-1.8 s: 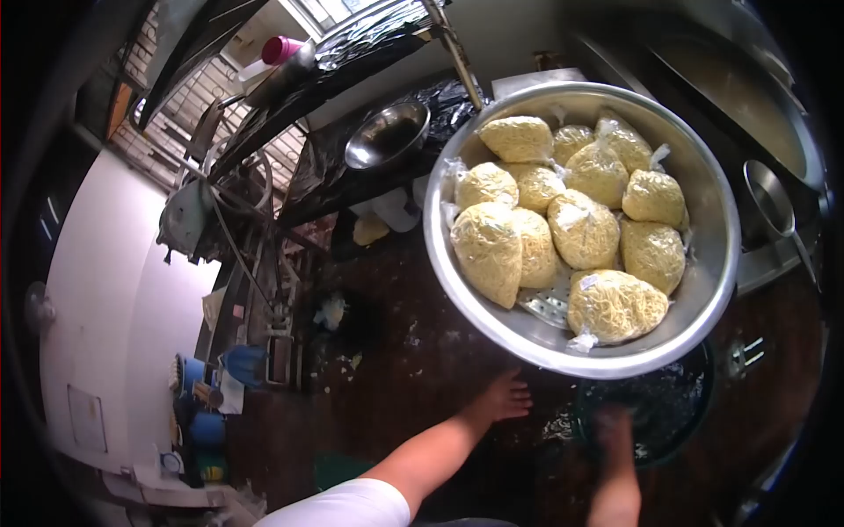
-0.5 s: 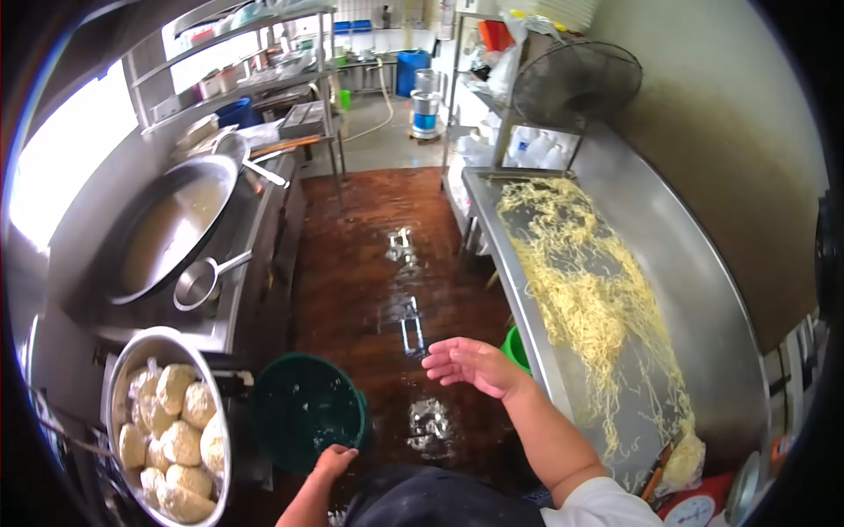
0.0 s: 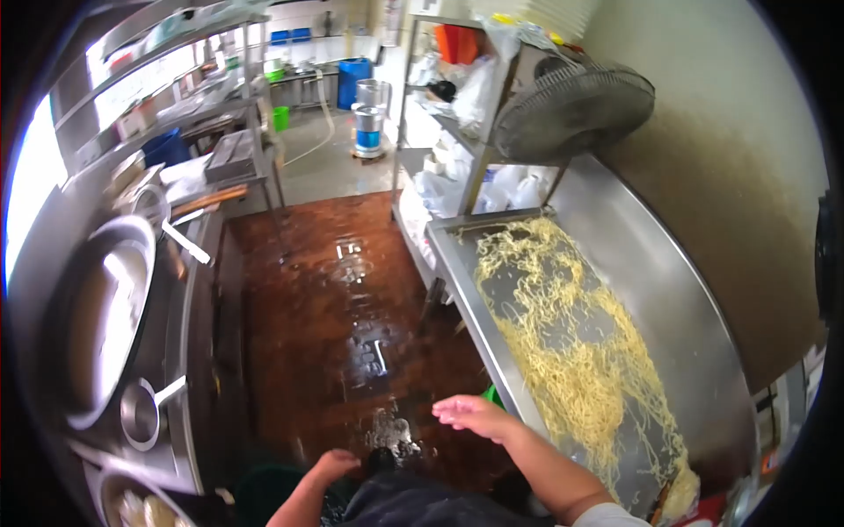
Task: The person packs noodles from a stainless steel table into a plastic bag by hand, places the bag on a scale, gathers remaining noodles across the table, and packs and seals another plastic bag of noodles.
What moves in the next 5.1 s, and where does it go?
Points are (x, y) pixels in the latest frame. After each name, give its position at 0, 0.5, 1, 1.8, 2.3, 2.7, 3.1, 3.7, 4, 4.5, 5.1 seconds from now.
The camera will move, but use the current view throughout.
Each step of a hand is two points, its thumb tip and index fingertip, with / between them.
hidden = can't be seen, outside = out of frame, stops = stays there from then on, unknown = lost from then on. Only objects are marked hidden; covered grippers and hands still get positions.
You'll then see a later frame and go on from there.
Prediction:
clear plastic bag: hidden hidden hidden (470, 55) (484, 169) (522, 228) (545, 265) (632, 267) (668, 301) (631, 312) (569, 305)
pile of yellow noodles: (580, 389) (580, 389) (580, 389) (580, 389) (580, 389) (580, 389) (582, 386) (589, 373) (638, 355) (613, 323) (556, 317)
left hand: (354, 460)/(350, 462) (365, 268)/(367, 270) (432, 104)/(429, 103) (432, 38)/(437, 37) (453, 164)/(474, 166) (494, 213)/(503, 208) (560, 253)/(563, 246) (619, 232)/(622, 241) (652, 275)/(652, 277) (631, 312)/(633, 308) (585, 262)/(587, 272)
right hand: (447, 417)/(438, 410) (454, 342)/(449, 337) (453, 261)/(451, 263) (472, 258)/(476, 264) (455, 197)/(465, 195) (503, 238)/(509, 240) (580, 399)/(612, 387) (601, 386)/(610, 380) (648, 351)/(653, 340) (629, 311)/(616, 310) (560, 338)/(560, 336)

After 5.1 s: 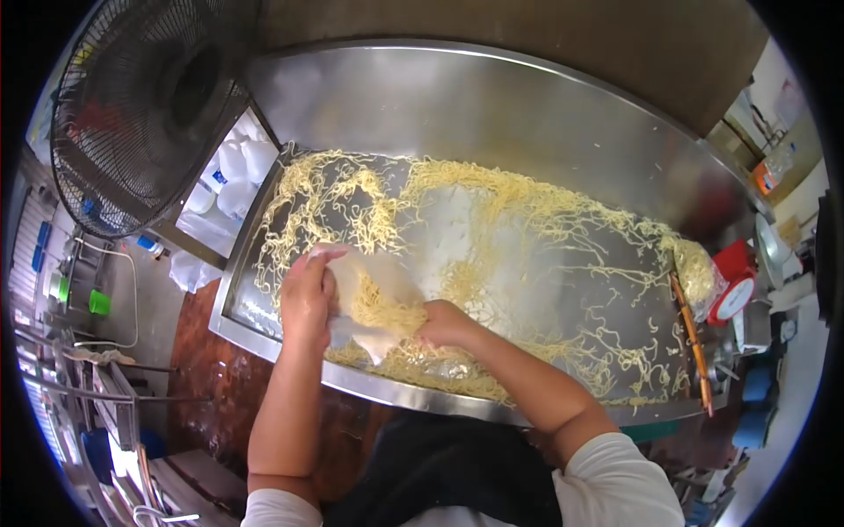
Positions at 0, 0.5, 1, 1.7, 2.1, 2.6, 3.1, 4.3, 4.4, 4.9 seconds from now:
clear plastic bag: (373, 303) (371, 301) (363, 303) (361, 291) (358, 306) (355, 304) (350, 304) (345, 306) (338, 301) (353, 296)
pile of yellow noodles: (380, 308) (373, 304) (376, 303) (370, 291) (363, 307) (358, 300) (353, 307) (346, 305) (340, 300) (360, 298)
left hand: (327, 257)/(346, 258) (312, 278)/(328, 280) (299, 299)/(318, 304) (331, 246)/(351, 246) (302, 257)/(322, 263) (322, 236)/(341, 237) (299, 244)/(318, 246) (330, 223)/(348, 235) (324, 226)/(339, 237) (321, 230)/(341, 242)
right hand: (408, 328)/(408, 311) (484, 206)/(475, 194) (448, 201)/(443, 193) (369, 311)/(374, 290) (408, 328)/(412, 300) (386, 293)/(378, 269) (509, 398)/(513, 339) (342, 286)/(348, 265) (347, 306)/(353, 282) (403, 333)/(407, 324)

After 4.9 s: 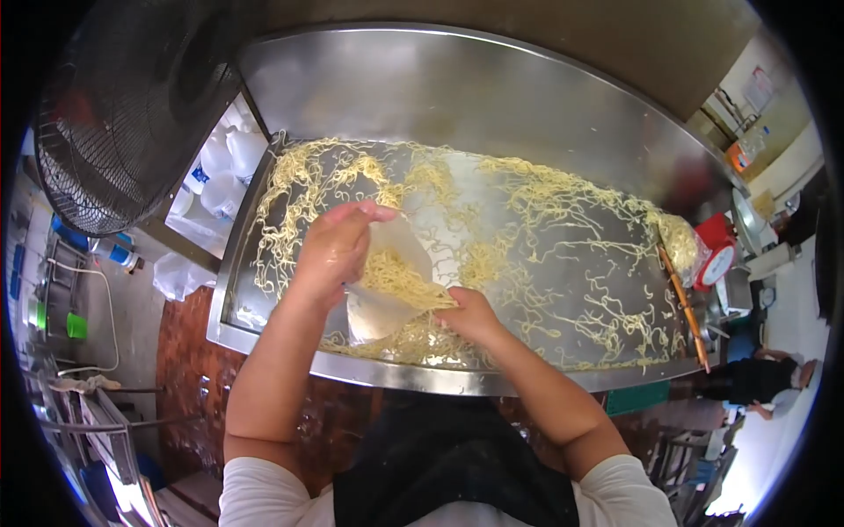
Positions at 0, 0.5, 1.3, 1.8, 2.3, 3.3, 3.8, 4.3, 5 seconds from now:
clear plastic bag: (390, 281) (372, 280) (398, 281) (387, 272) (379, 282) (387, 289) (399, 304) (630, 326) (640, 323)
pile of yellow noodles: (393, 283) (370, 284) (398, 281) (381, 297) (377, 286) (381, 288) (399, 304) (628, 340) (640, 323)
left hand: (370, 207)/(389, 220) (345, 222)/(361, 229) (362, 219)/(378, 225) (356, 220)/(370, 219) (352, 222)/(371, 224) (347, 230)/(366, 228) (349, 306)/(352, 287) (585, 272)/(598, 248) (650, 308)/(649, 305)
right hand: (436, 316)/(436, 307) (397, 309)/(396, 290) (423, 231)/(422, 225) (314, 142)/(318, 148) (404, 312)/(426, 308) (398, 260)/(402, 246) (443, 281)/(437, 272) (673, 296)/(662, 283) (654, 326)/(647, 322)

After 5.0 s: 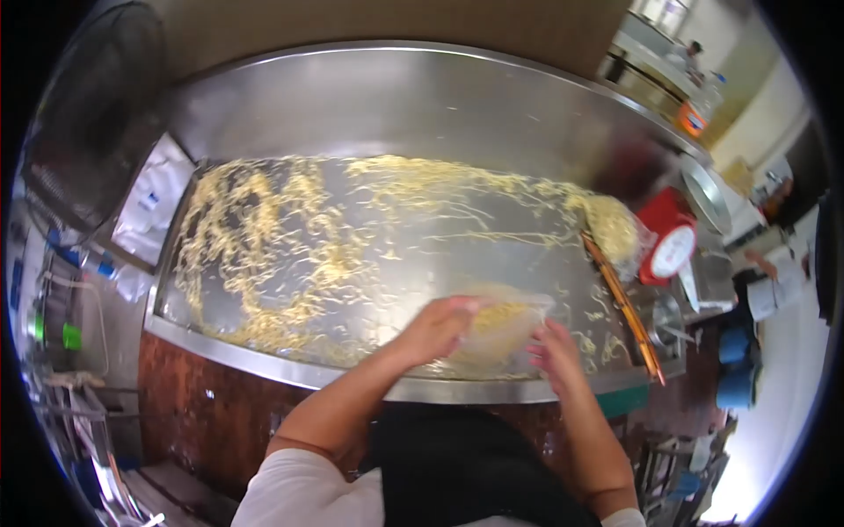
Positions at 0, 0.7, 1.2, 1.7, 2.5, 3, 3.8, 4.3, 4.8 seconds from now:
clear plastic bag: (498, 327) (482, 323) (734, 257) (756, 197) (736, 201) (726, 193) (712, 279) (604, 360) (571, 339)
pile of yellow noodles: (498, 327) (481, 322) (732, 273) (752, 210) (734, 211) (723, 203) (704, 293) (587, 371) (560, 357)
left hand: (475, 308)/(491, 304) (419, 337)/(430, 305) (713, 176)/(722, 181) (752, 134)/(754, 137) (741, 153)/(730, 147) (741, 164)/(727, 154) (736, 207)/(736, 211) (610, 331)/(608, 340) (583, 348)/(576, 334)
right hand: (537, 331)/(538, 326) (553, 312)/(545, 307) (760, 235)/(763, 235) (785, 183)/(783, 182) (759, 192)/(753, 188) (750, 193)/(743, 186) (765, 224)/(758, 218) (599, 355)/(600, 316) (574, 311)/(562, 307)

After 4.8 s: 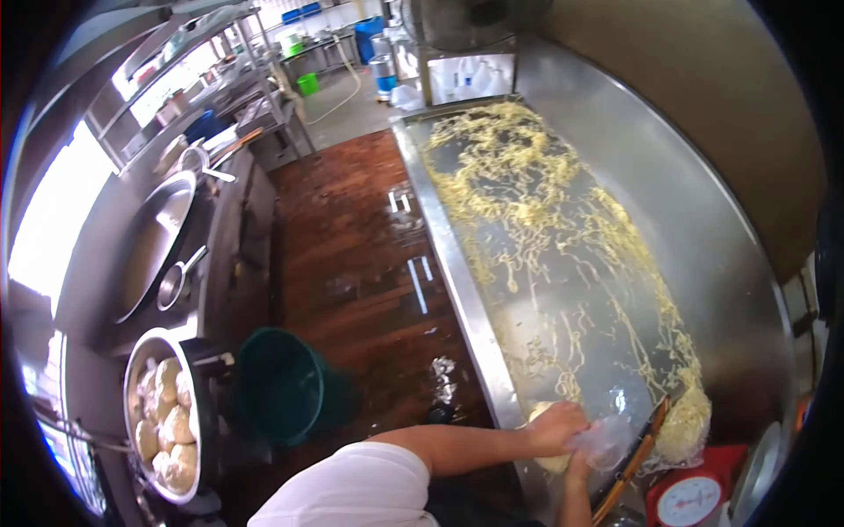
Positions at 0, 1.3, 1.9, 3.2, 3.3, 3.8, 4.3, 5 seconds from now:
clear plastic bag: (574, 440) (567, 447) (564, 462) (578, 459) (580, 458) (588, 459) (242, 421) hidden
pile of yellow noodles: (551, 440) (569, 436) (560, 466) (574, 459) (578, 458) (592, 459) (246, 423) hidden
left hand: (575, 443)/(586, 428) (564, 462)/(555, 455) (574, 449)/(593, 437) (583, 450)/(597, 444) (585, 448)/(598, 442) (585, 433)/(575, 440) (224, 418)/(236, 427) (288, 360)/(293, 346)
right hand: (599, 434)/(596, 424) (563, 468)/(551, 472) (593, 440)/(587, 437) (587, 456)/(584, 452) (587, 455)/(582, 452) (587, 467)/(585, 463) (506, 452)/(507, 454) outside

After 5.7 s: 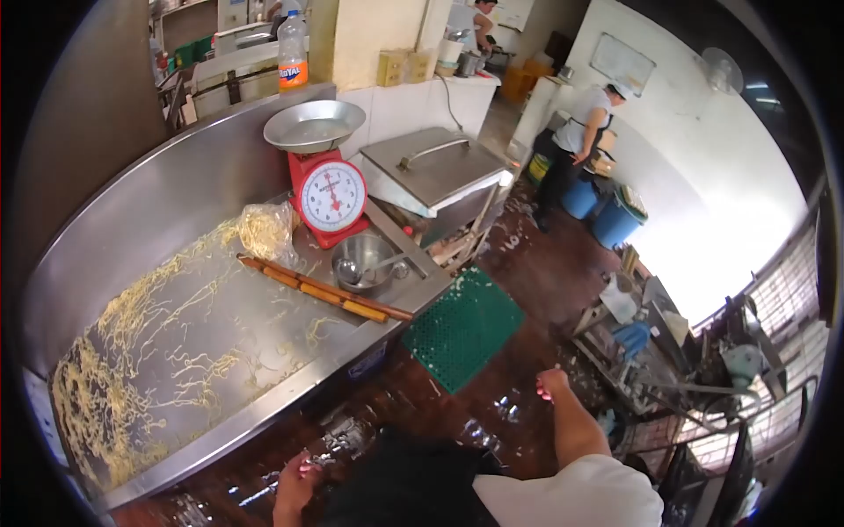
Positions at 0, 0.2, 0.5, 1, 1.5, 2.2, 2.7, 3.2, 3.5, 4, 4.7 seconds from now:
plastic bag of noodles: (266, 232) (266, 232) (266, 232) (266, 232) (268, 230) (224, 175) (306, 89) (308, 123) stops
pair of long wooden sticks: (323, 291) (323, 291) (323, 291) (323, 291) (323, 291) (323, 291) (323, 291) (323, 291) (316, 296) (240, 382) (179, 381)
left hand: (314, 469)/(304, 457) (280, 480)/(274, 470) (268, 495)/(260, 484) (264, 510)/(255, 500) (245, 457)/(238, 442) (207, 429)/(209, 422) (214, 435)/(212, 424) (205, 419)/(204, 411) (210, 424)/(212, 414) (170, 343)/(181, 340) (152, 347)/(161, 348)
right hand: (536, 379)/(534, 387) (507, 401)/(507, 404) (474, 400)/(477, 402) (348, 371)/(352, 366) (271, 255)/(300, 226) (221, 101)/(219, 100) (291, 41)/(292, 40) (280, 239)/(289, 216) (326, 303)/(322, 290) (269, 397)/(241, 369) (219, 391)/(218, 363)

